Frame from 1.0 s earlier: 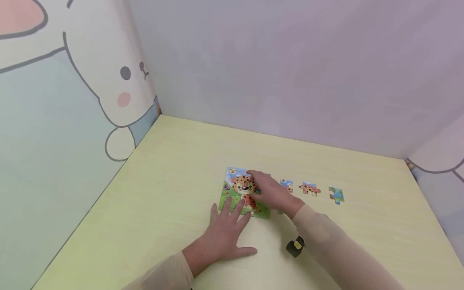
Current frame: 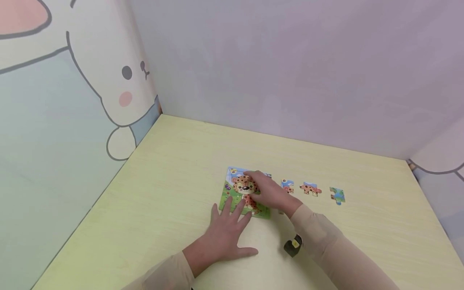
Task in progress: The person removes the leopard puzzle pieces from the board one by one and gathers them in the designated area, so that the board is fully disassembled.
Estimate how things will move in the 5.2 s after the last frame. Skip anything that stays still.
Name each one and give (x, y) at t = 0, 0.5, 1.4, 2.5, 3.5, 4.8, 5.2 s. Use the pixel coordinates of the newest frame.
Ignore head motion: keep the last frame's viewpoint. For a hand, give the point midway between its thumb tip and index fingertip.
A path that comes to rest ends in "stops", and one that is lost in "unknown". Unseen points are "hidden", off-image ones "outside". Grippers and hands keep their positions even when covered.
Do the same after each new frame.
right hand: (247, 185) (247, 183) (247, 184) (246, 186) (245, 187) (249, 179) (258, 178)

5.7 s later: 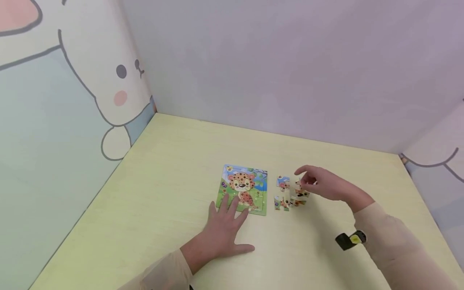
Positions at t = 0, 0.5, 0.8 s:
leopard face puzzle piece: (300, 194) (308, 202) (307, 202)
right hand: (298, 183) (310, 190) (309, 187)

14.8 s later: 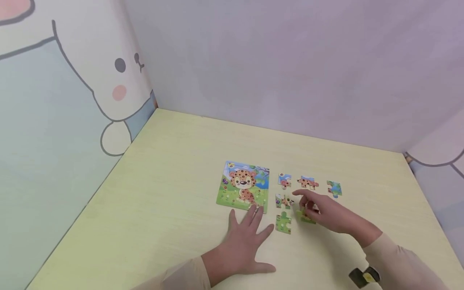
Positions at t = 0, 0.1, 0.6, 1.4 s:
leopard body puzzle piece: (306, 216) (307, 219) (308, 227) (308, 227)
right hand: (299, 204) (299, 209) (306, 206) (279, 199)

